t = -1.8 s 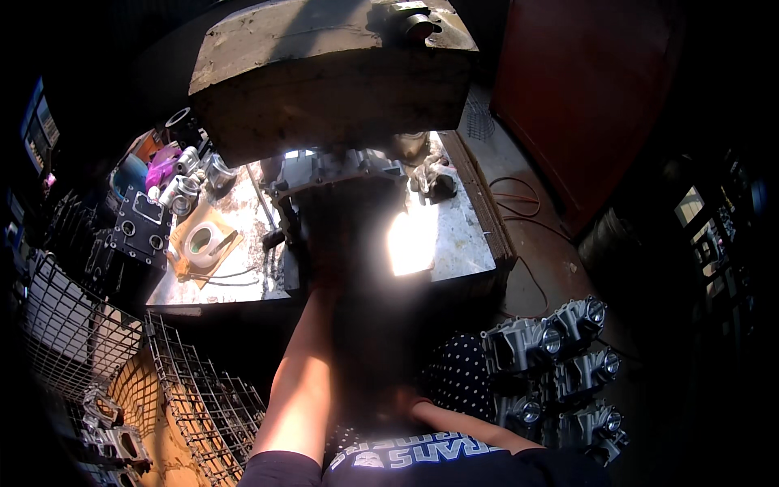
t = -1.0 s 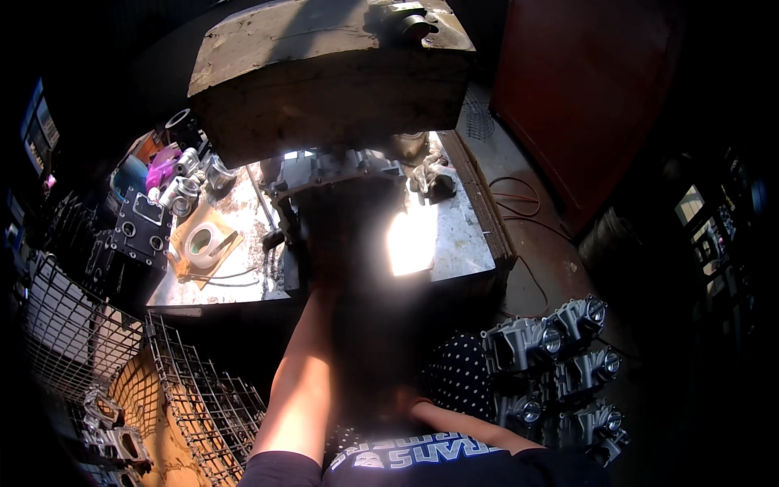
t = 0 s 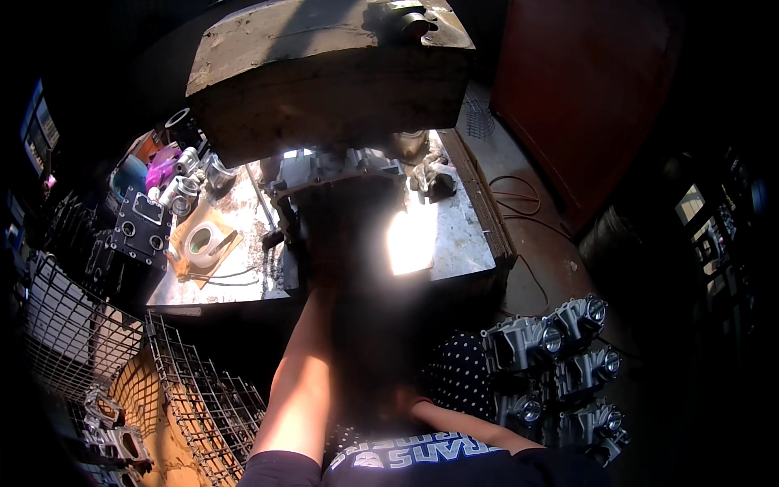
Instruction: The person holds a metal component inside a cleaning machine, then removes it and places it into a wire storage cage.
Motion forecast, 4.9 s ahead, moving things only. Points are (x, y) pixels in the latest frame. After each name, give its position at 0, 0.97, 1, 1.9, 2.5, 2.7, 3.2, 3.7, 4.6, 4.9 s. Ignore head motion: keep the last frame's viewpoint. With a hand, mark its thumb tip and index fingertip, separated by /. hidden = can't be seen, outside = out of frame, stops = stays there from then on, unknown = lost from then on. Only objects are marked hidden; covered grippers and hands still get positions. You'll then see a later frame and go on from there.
right hand: (378, 410)/(379, 397) (380, 408)/(380, 398) (380, 408)/(380, 399) (378, 407)/(380, 398) (378, 407)/(378, 398) (378, 408)/(378, 401) (378, 408)/(380, 398) (378, 408)/(381, 399) (378, 409)/(379, 403) (384, 418)/(371, 418)

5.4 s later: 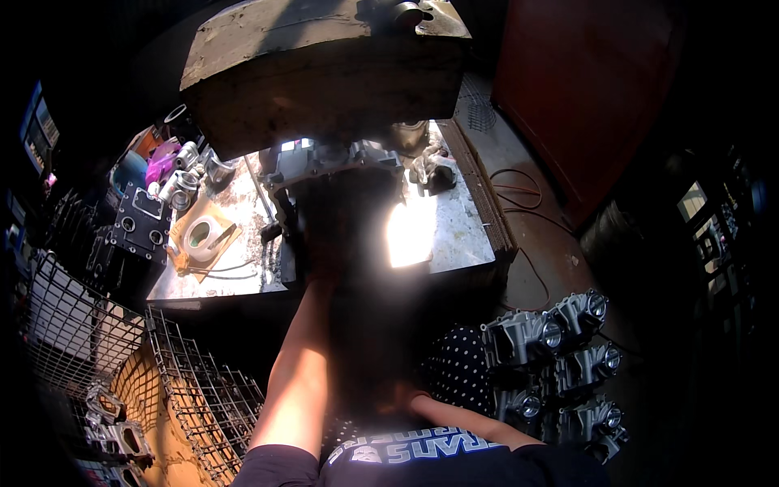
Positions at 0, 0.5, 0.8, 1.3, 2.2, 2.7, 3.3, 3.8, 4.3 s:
left hand: (350, 233)/(340, 207) (352, 228)/(337, 203) (351, 228)/(337, 202) (347, 231)/(336, 208) (360, 239)/(347, 205) (355, 237)/(346, 204) (359, 233)/(348, 200) (356, 231)/(343, 206) (291, 203)/(286, 186)
right hand: (381, 405)/(377, 394) (376, 408)/(377, 394) (378, 408)/(378, 395) (398, 279)/(406, 252) (412, 222)/(417, 209) (401, 228)/(403, 208) (423, 221)/(414, 210) (423, 222)/(412, 207) (393, 230)/(400, 214)

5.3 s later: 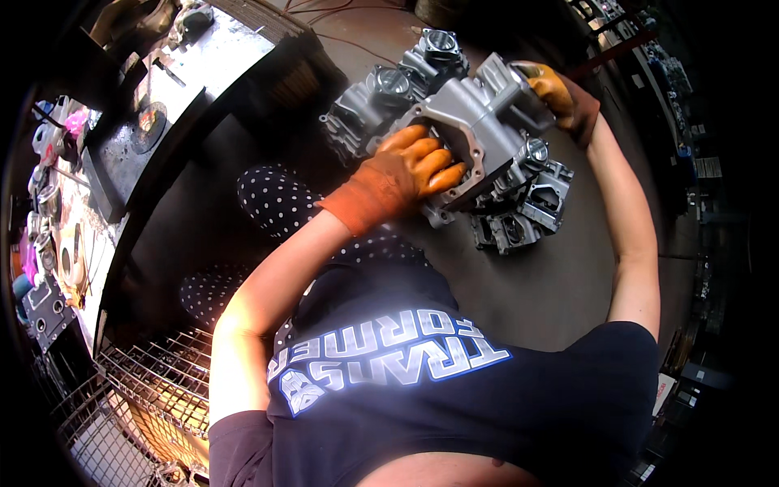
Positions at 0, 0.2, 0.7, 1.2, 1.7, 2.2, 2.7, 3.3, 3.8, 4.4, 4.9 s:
silver cast metal housing: (475, 131) (433, 161) (427, 167) hidden hidden hidden hidden hidden (415, 152) stops
silver cast metal housing: outside outside outside outside outside (204, 481) outside outside (93, 239) (113, 118) (118, 116)
left hand: (427, 182)/(456, 167) (330, 167)/(350, 140) (152, 321)/(134, 310) (191, 457)/(179, 458) outside outside outside unknown
right hand: (523, 85)/(506, 74) (475, 131)/(471, 113) (459, 130)/(452, 126) (297, 139)/(285, 131) (167, 417)/(163, 414) (176, 414)/(166, 402) (170, 415)/(165, 409) (151, 441)/(131, 430) (113, 219)/(107, 195) (158, 49)/(154, 47) (147, 73)/(141, 60)

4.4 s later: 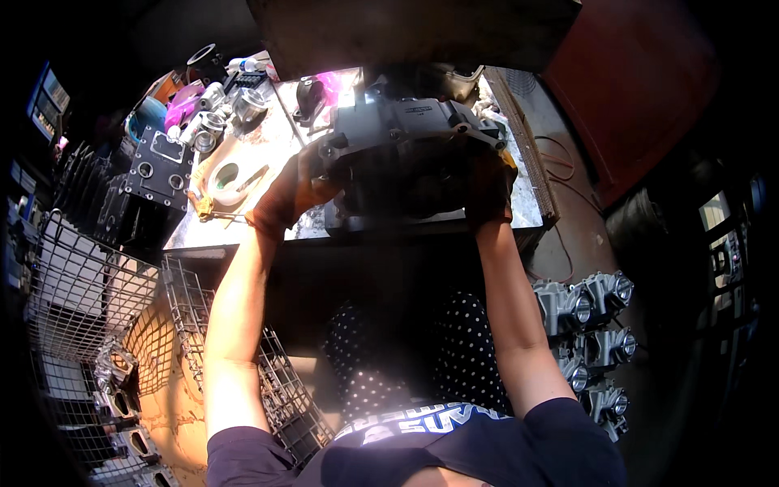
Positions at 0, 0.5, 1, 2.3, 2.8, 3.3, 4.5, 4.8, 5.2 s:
left hand: (316, 167)/(340, 157) (316, 131)/(322, 118) (343, 134)/(341, 121) (331, 128)/(332, 114) (338, 131)/(344, 120) (342, 122)/(340, 111) (394, 187)/(391, 161) (433, 179)/(434, 153) (407, 167)/(406, 142)
right hand: (480, 145)/(473, 134) (437, 136)/(439, 118) (486, 150)/(500, 126) (438, 231)/(441, 203) (390, 254)/(407, 242) (379, 240)/(383, 221) (411, 333)/(415, 316) (408, 338)/(406, 331) (404, 343)/(407, 332)

